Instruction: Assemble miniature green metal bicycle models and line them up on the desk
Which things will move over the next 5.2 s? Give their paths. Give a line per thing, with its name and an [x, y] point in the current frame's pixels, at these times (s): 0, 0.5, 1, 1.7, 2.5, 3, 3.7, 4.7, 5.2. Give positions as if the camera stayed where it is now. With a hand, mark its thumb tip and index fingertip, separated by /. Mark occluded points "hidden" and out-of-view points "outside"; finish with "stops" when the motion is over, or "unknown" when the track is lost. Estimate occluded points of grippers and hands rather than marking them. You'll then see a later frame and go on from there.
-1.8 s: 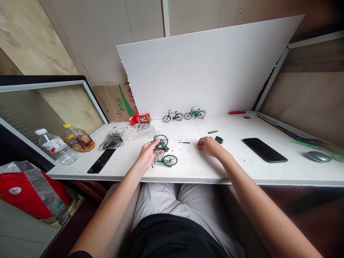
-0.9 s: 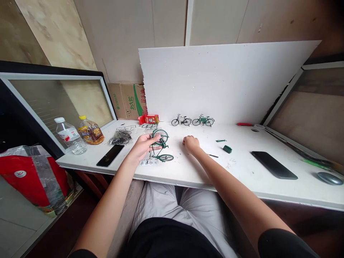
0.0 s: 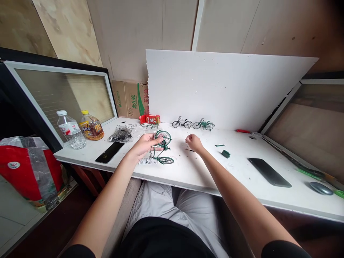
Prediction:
green miniature bicycle: [162, 148] [166, 152] [170, 155] [175, 150] [177, 158] [177, 160] [180, 164] [177, 166] [177, 167]
left hand: [164, 139]/[163, 138] [168, 143]/[167, 142] [174, 146]/[173, 145] [180, 151]/[180, 144] [185, 155]/[183, 149] [185, 155]/[184, 149] [186, 155]/[185, 153] stops
right hand: [188, 139]/[186, 140] [206, 142]/[202, 141] [192, 147]/[190, 148] [191, 147]/[188, 149] [189, 146]/[186, 149] [188, 148]/[187, 148] [186, 151]/[183, 150] [185, 151]/[184, 152] [184, 152]/[184, 153]

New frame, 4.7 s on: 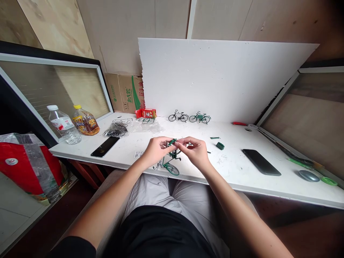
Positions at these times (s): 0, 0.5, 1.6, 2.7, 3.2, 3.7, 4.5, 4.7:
green miniature bicycle: [170, 157] [170, 158] [170, 159] [169, 160] [169, 159] [168, 161] [172, 148] [171, 148]
left hand: [178, 146]/[177, 143] [178, 147]/[178, 144] [179, 148]/[178, 146] [173, 139]/[173, 144] [170, 136]/[170, 144] [173, 139]/[174, 143] [175, 142]/[178, 139] [175, 143]/[179, 140]

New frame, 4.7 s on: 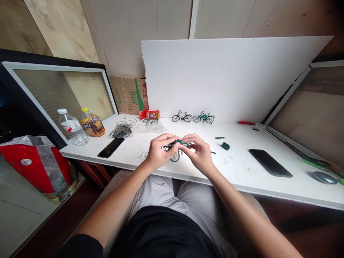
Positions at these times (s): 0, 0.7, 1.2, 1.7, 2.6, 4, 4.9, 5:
green miniature bicycle: [175, 148] [175, 152] [178, 157] [178, 159] [178, 159] [155, 141] [162, 148] [162, 148]
left hand: [179, 143]/[183, 140] [174, 135]/[176, 135] [178, 139]/[178, 139] [177, 140]/[178, 140] [177, 140]/[178, 140] [153, 126]/[152, 131] [162, 134]/[162, 137] [161, 133]/[161, 136]
right hand: [180, 146]/[181, 143] [185, 139]/[182, 142] [183, 139]/[182, 145] [184, 139]/[183, 145] [184, 140]/[184, 145] [201, 145]/[197, 143] [191, 141]/[190, 141] [190, 141]/[189, 141]

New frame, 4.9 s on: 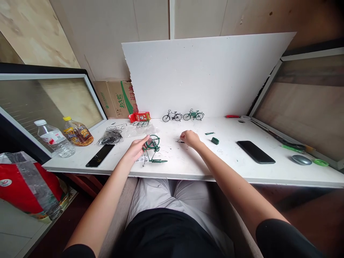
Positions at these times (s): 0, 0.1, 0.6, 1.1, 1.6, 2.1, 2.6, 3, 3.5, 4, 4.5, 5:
green miniature bicycle: [153, 150] [153, 150] [153, 150] [156, 152] [165, 160] [162, 166] [163, 168] [165, 169] [166, 166] [164, 166] stops
left hand: [151, 135]/[152, 138] [151, 135]/[152, 138] [151, 135]/[152, 138] [156, 135]/[157, 139] [164, 138]/[165, 137] [164, 145]/[165, 147] [163, 150]/[164, 149] [162, 149]/[163, 150] stops
right hand: [182, 140]/[181, 139] [181, 140]/[181, 139] [183, 139]/[181, 141] [173, 129]/[172, 131] [169, 142]/[167, 143] [167, 145]/[165, 147] [168, 146]/[164, 149] [170, 146]/[165, 150] [173, 144]/[168, 149] [165, 149]/[164, 150] [163, 150]/[162, 151] [163, 152]/[162, 152]

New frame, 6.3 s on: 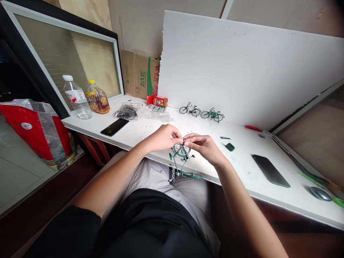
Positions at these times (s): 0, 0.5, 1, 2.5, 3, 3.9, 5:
small black screwdriver: hidden hidden hidden [209, 132] [192, 137] [191, 138] [188, 142]
left hand: [183, 140]/[183, 143] [182, 142]/[183, 143] [182, 143]/[183, 144] [184, 145]/[182, 146] [184, 146]/[183, 146] [185, 145]/[184, 146] [184, 148]/[185, 149]
right hand: [186, 144]/[184, 145] [185, 145]/[182, 145] [185, 145]/[183, 146] [211, 127]/[208, 131] [193, 135]/[192, 136] [189, 141]/[187, 134] [189, 142]/[187, 140]

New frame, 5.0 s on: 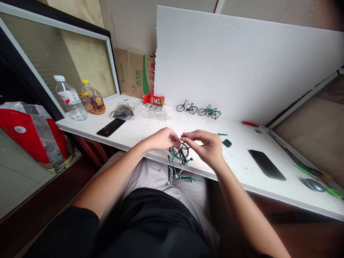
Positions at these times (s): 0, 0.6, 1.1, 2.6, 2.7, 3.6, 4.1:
right hand: [184, 139]/[183, 138] [185, 138]/[182, 136] [184, 140]/[185, 140] [189, 135]/[192, 134] [188, 136]/[191, 135] [187, 137]/[189, 135] [188, 137]/[190, 137]

